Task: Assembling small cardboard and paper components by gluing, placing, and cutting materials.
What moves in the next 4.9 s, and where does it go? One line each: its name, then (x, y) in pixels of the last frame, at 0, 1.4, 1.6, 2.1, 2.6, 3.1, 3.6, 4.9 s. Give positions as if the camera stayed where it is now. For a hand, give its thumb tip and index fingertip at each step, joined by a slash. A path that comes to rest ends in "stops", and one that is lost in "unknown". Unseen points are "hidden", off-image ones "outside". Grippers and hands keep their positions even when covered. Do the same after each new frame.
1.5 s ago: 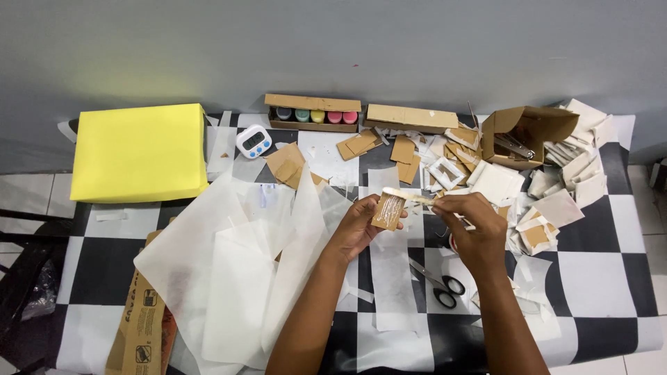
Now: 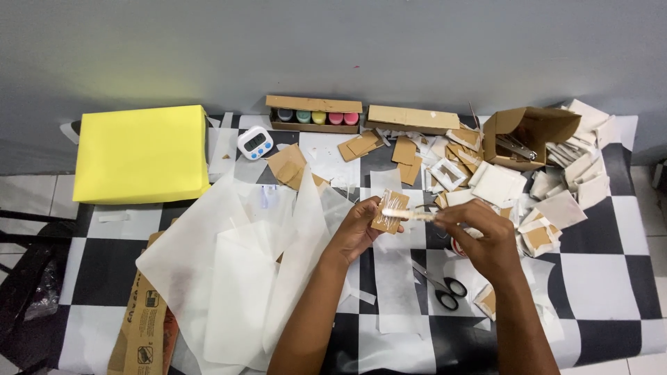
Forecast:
flat wooden glue spreader stick: (411, 215) (405, 223) (410, 211) (407, 224) (407, 225) (406, 221) (407, 231) (407, 229)
right hand: (437, 220)/(436, 219) (430, 230)/(430, 229) (433, 221)/(434, 219) (430, 235)/(430, 231) (432, 236)/(433, 233) (431, 230)/(429, 231) (432, 238)/(432, 238) (432, 240)/(432, 240)

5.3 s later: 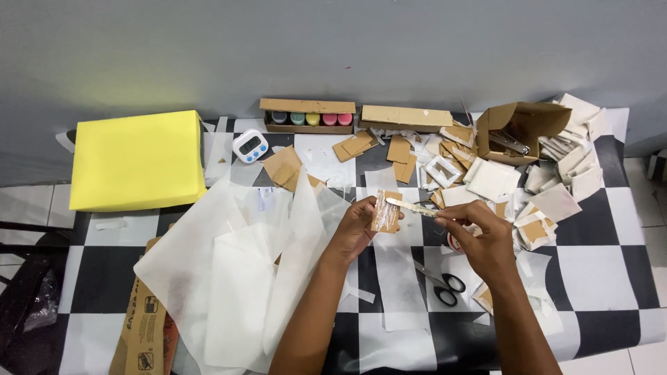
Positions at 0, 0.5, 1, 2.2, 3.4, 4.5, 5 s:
flat wooden glue spreader stick: (414, 207) (418, 202) (413, 208) (429, 207) (419, 212) (417, 218) (422, 208)
right hand: (437, 221)/(438, 216) (444, 216)/(446, 210) (437, 218)/(438, 217) (452, 219)/(455, 217) (446, 222)/(446, 221) (443, 227)/(446, 225) (448, 221)/(450, 218)

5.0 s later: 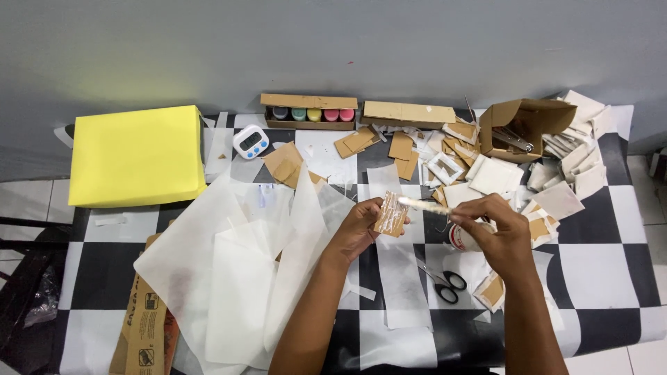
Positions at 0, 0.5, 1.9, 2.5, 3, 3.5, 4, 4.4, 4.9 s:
flat wooden glue spreader stick: (425, 205) (419, 212) (425, 217) (424, 224) (425, 228) (427, 224) (423, 229) stops
right hand: (451, 219)/(454, 216) (446, 225)/(445, 223) (453, 229)/(451, 220) (454, 232)/(451, 223) (454, 234)/(452, 226) (456, 231)/(454, 221) (452, 233)/(449, 224) (443, 233)/(440, 223) (451, 234)/(450, 225)

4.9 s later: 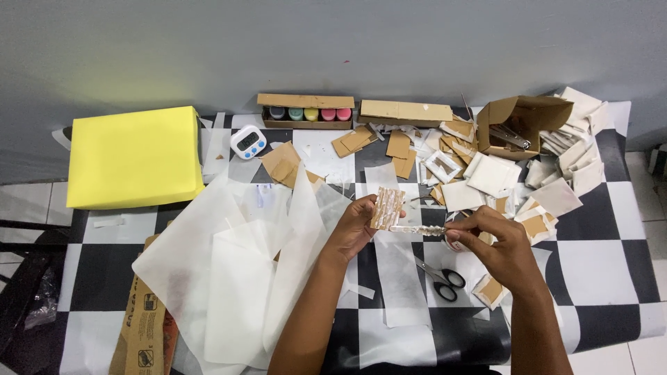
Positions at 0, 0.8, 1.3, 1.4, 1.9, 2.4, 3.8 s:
flat wooden glue spreader stick: (419, 229) (427, 214) (420, 218) (424, 212) (428, 209) (412, 228) (398, 222)
right hand: (448, 232)/(446, 223) (456, 222)/(456, 212) (450, 222)/(448, 212) (454, 219)/(453, 210) (457, 218)/(456, 210) (440, 232)/(438, 222) (423, 231)/(421, 227)

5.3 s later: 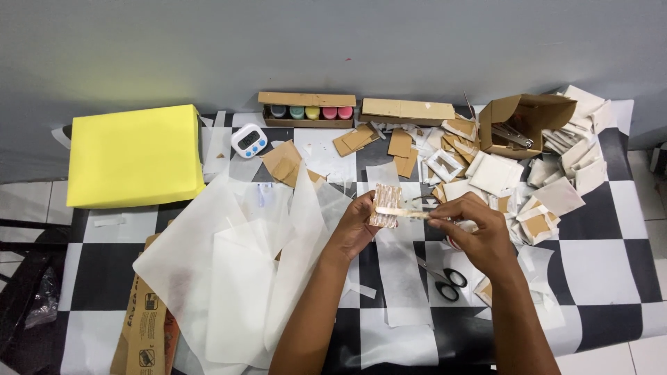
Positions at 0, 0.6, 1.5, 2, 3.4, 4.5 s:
small brown cardboard piece with red patch: (385, 206) (385, 207) (381, 201) (360, 189) (377, 199) (407, 204)
flat wooden glue spreader stick: (404, 213) (411, 202) (506, 238) hidden (478, 228) (478, 228)
left hand: (369, 197)/(386, 201) (368, 194)/(389, 196) (365, 199)/(384, 189) (342, 191)/(363, 176) (357, 186)/(389, 195) (373, 197)/(368, 197)
right hand: (429, 222)/(431, 216) (437, 216)/(438, 211) (534, 249)/(537, 242) (457, 240)/(463, 223) (372, 226)/(390, 175) (396, 228)/(419, 175)

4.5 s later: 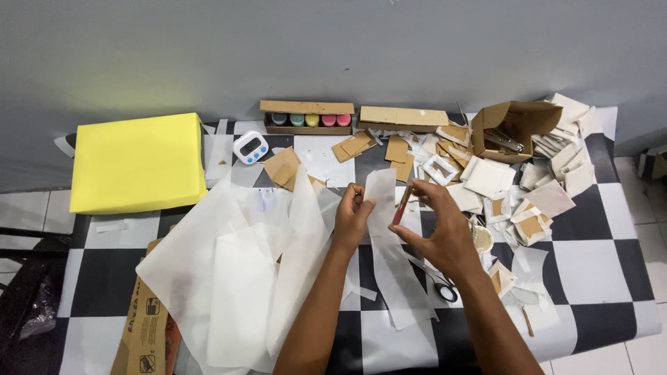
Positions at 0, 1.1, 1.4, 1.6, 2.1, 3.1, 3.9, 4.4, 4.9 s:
small brown cardboard piece with red patch: (402, 205) (375, 194) (376, 193) (376, 193) (374, 193) (385, 200) (388, 196) (392, 194) (388, 199)
long translucent white paper strip: (392, 250) (383, 254) (383, 254) (383, 254) (382, 255) (376, 257) (371, 253) (371, 251) (373, 257)
left hand: (369, 201)/(365, 200) (363, 194)/(379, 181) (363, 195)/(376, 180) (363, 196)/(377, 181) (377, 199)/(381, 193) (383, 193)/(383, 208) (391, 203)/(387, 211) (395, 205)/(389, 214) (393, 203)/(386, 207)
right hand: (392, 228)/(413, 177) (377, 208)/(368, 179) (378, 208)/(369, 179) (377, 208)/(367, 179) (377, 209)/(365, 180) (391, 195)/(395, 166) (396, 188)/(401, 169) (396, 189)/(402, 181) (390, 197)/(396, 188)

